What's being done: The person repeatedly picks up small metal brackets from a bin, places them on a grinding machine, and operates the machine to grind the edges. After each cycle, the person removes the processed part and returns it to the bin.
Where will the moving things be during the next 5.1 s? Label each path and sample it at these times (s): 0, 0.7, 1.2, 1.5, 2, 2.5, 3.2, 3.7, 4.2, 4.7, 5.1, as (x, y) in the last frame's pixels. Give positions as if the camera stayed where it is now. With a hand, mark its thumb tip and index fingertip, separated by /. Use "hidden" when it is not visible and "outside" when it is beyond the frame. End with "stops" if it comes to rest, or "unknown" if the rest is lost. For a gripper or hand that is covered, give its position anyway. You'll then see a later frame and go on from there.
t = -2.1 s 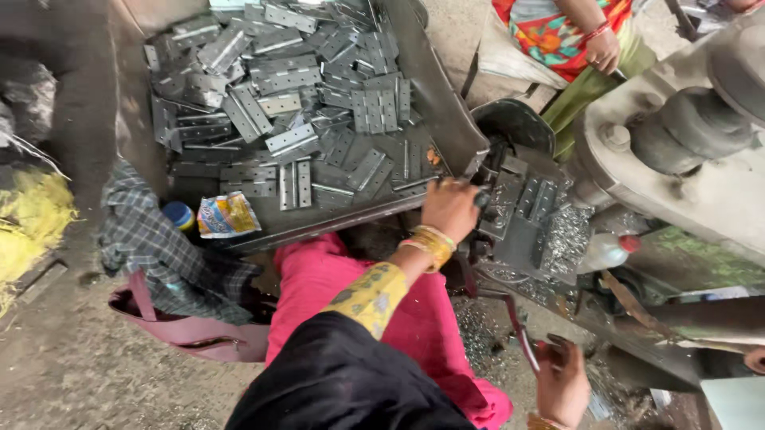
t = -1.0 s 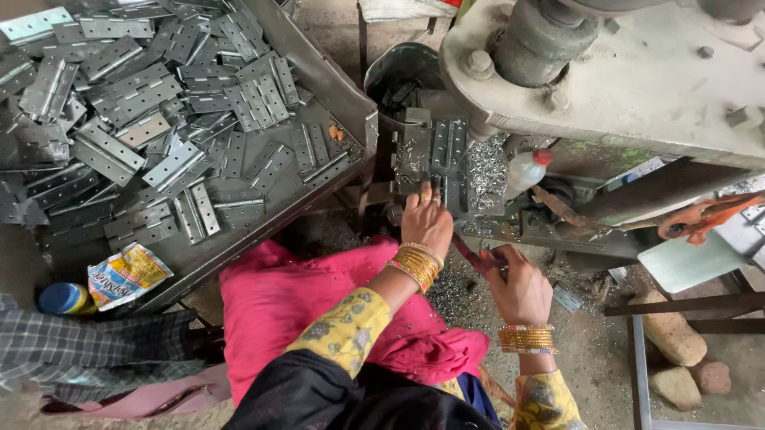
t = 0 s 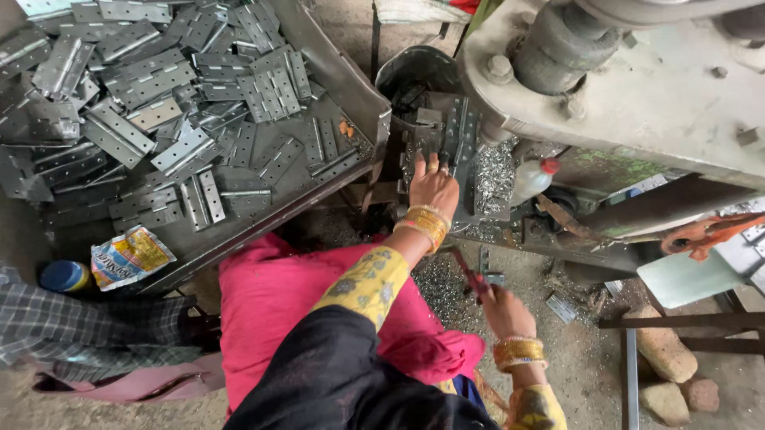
machine lever with reddish handle: (473, 279) (463, 288) (486, 278) (478, 274) (462, 292) (461, 286) (464, 301) (491, 291) (490, 289) (481, 280) (494, 286)
steel hinge with holes: (452, 167) (456, 142) (457, 189) (453, 196) (450, 181) (454, 164) (452, 150) (459, 156) stops
steel hinge with holes: (281, 160) (281, 160) (281, 160) (281, 160) (281, 160) (281, 160) (281, 160) (289, 164) (274, 146) (261, 186) (259, 190)
left hand: (442, 188)/(441, 185) (445, 177)/(445, 165) (465, 211)/(467, 199) (450, 212)/(446, 213) (443, 207)/(442, 201) (444, 195)/(443, 188) (453, 187)/(448, 177) (286, 166)/(280, 159) (296, 150)/(293, 135) (273, 186)/(251, 152) (261, 188)/(243, 154)
right hand: (479, 289)/(480, 306) (461, 296)/(467, 303) (507, 253)/(511, 252) (490, 260)/(500, 261) (461, 293)/(463, 309) (467, 290)/(466, 311) (475, 298)/(474, 314) (526, 275)/(528, 265) (525, 269)/(525, 267) (513, 269)/(520, 263) (527, 271)/(530, 266)

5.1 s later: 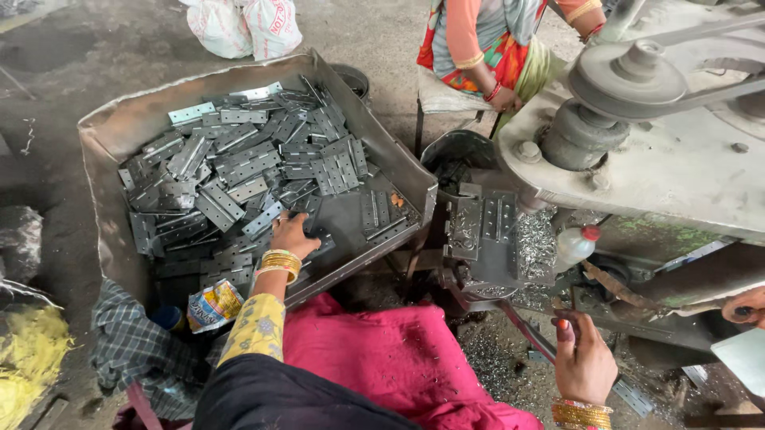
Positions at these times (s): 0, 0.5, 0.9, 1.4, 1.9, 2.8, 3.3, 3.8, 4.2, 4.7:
machine lever with reddish handle: (532, 334) (525, 332) (522, 330) (515, 324) (506, 315) (505, 337) (501, 344) (524, 317) (519, 317) (504, 333)
steel hinge with holes: (318, 245) (314, 248) (307, 236) (420, 233) (482, 242) (484, 219) (484, 206) (490, 255) (485, 241) (488, 236)
left hand: (318, 244)/(306, 215) (309, 249)/(301, 219) (290, 244)/(287, 237) (407, 233)/(412, 221) (481, 266)/(479, 259) (475, 246)/(472, 240) (477, 237)/(474, 230) (473, 269)/(477, 257) (493, 253)/(490, 252) (478, 256)/(477, 252)
right hand: (562, 319)/(566, 316) (556, 318)/(562, 314) (552, 316)/(558, 312) (530, 323)/(540, 317) (515, 327)/(525, 332) (523, 341)/(520, 362) (519, 348)/(520, 366) (563, 298)/(557, 292) (551, 291)/(550, 297) (522, 328)/(526, 340)

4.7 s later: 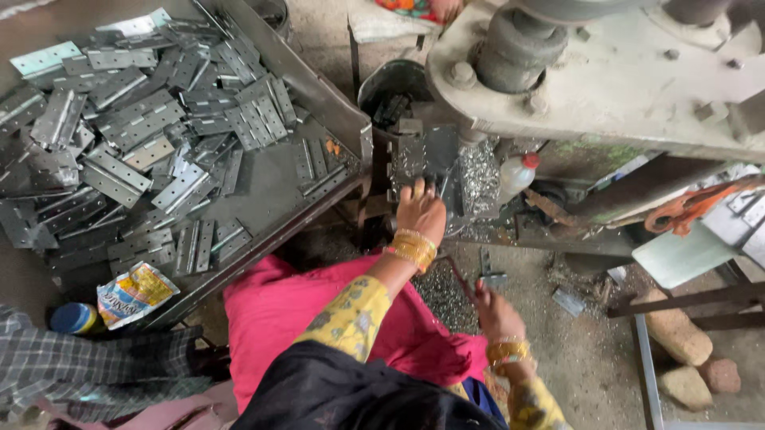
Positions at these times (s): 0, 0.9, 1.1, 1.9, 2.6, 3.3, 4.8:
machine lever with reddish handle: (466, 284) (462, 288) (464, 288) (467, 288) (479, 292) (481, 276) (461, 265)
steel hinge with holes: (442, 189) (439, 186) (441, 188) (443, 161) (432, 162) stops
steel hinge with holes: (311, 159) (311, 159) (311, 159) (311, 159) (307, 168) (263, 182) (223, 193)
left hand: (435, 210)/(434, 206) (437, 213)/(433, 208) (435, 210)/(434, 208) (441, 197)/(438, 188) (348, 177)/(339, 168) (283, 193)/(272, 184) (221, 204)/(216, 189)
right hand: (483, 278)/(487, 288) (476, 287)/(479, 307) (479, 292)/(480, 302) (484, 291)/(483, 317) (516, 276)/(515, 266) (516, 248)/(516, 253) (471, 266)/(486, 267)

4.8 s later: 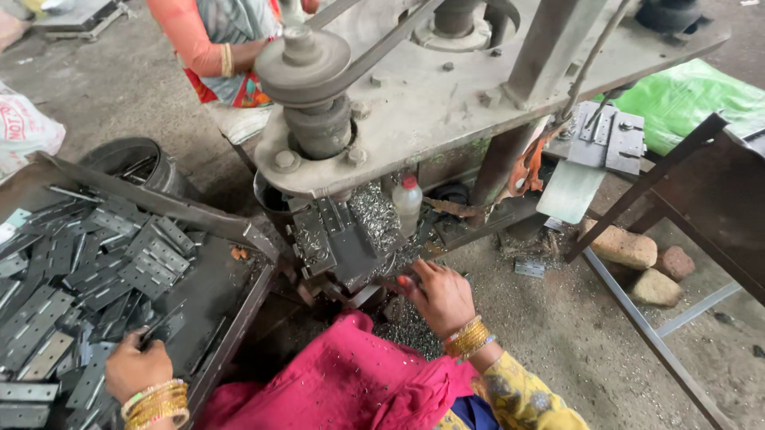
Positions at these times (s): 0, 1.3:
machine lever with reddish handle: (394, 287) (423, 302)
steel hinge with holes: (159, 327) (350, 240)
left hand: (162, 338)/(151, 327) (363, 258)/(352, 248)
right hand: (403, 284)/(416, 278) (436, 296)/(450, 312)

